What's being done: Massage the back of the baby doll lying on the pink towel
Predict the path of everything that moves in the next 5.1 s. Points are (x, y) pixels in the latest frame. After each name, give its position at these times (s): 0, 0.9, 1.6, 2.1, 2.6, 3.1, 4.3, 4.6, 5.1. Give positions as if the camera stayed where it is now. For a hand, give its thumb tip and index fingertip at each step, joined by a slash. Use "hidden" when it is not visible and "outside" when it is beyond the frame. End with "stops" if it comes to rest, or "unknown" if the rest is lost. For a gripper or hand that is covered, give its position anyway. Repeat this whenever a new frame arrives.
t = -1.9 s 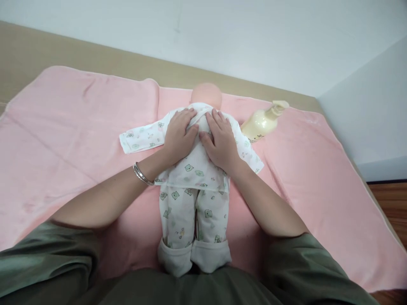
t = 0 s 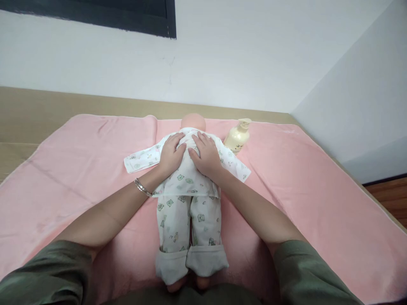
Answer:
left hand: (184, 143)/(186, 135) (178, 138)/(185, 136) (181, 142)/(186, 135) (182, 142)/(185, 135) (182, 142)/(183, 134) (184, 141)/(186, 132) (183, 141)/(186, 134) (184, 142)/(186, 133) (188, 148)/(190, 136)
right hand: (189, 148)/(191, 135) (184, 156)/(179, 144) (190, 146)/(196, 130) (188, 148)/(193, 133) (189, 151)/(189, 137) (190, 154)/(196, 141) (189, 153)/(191, 140) (191, 146)/(196, 132) (192, 146)/(196, 131)

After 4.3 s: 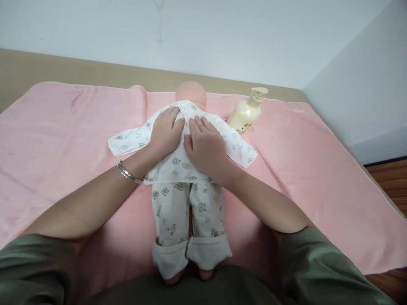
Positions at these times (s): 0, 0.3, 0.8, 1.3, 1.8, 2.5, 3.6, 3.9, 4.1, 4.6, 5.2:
left hand: (180, 118)/(184, 109) (182, 119)/(183, 108) (187, 127)/(188, 112) (187, 127)/(187, 111) (181, 121)/(187, 108) (184, 122)/(185, 109) stops
right hand: (188, 133)/(190, 116) (191, 124)/(195, 107) (191, 124)/(196, 106) (194, 125)/(190, 114) (191, 129)/(188, 113) (193, 124)/(194, 109) stops

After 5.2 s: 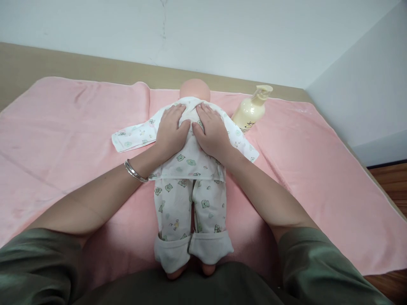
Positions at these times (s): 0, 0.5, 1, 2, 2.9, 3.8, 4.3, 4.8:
left hand: (186, 121)/(187, 105) (186, 121)/(187, 105) (191, 120)/(190, 110) (186, 119)/(188, 107) (187, 121)/(188, 108) (186, 121)/(190, 116) (189, 120)/(191, 114) (189, 120)/(191, 112)
right hand: (193, 122)/(195, 105) (192, 122)/(194, 106) (196, 119)/(200, 103) (193, 124)/(197, 108) (195, 128)/(195, 119) (197, 118)/(195, 126) (197, 123)/(198, 131) (196, 120)/(197, 104)

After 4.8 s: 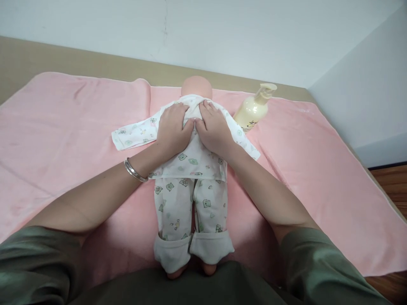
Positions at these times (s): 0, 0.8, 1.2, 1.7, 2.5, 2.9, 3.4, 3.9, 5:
left hand: (190, 118)/(192, 110) (190, 122)/(196, 114) (184, 119)/(190, 108) (187, 121)/(189, 109) (190, 120)/(188, 104) (190, 122)/(197, 117) (190, 119)/(189, 105) (188, 120)/(186, 104) (190, 119)/(183, 98)
right hand: (198, 118)/(198, 102) (197, 117)/(194, 106) (192, 131)/(192, 114) (197, 120)/(202, 106) (195, 130)/(199, 113) (200, 115)/(205, 101) (193, 132)/(194, 115) (201, 113)/(197, 99) (197, 120)/(196, 96)

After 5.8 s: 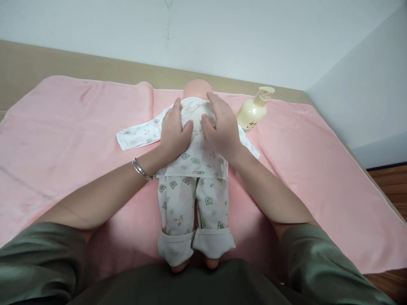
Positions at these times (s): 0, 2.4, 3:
left hand: (191, 123)/(182, 98) (227, 74)/(234, 86) (134, 17)/(172, 32)
right hand: (206, 115)/(203, 93) (243, 83)/(241, 95) (244, 89)/(245, 93)

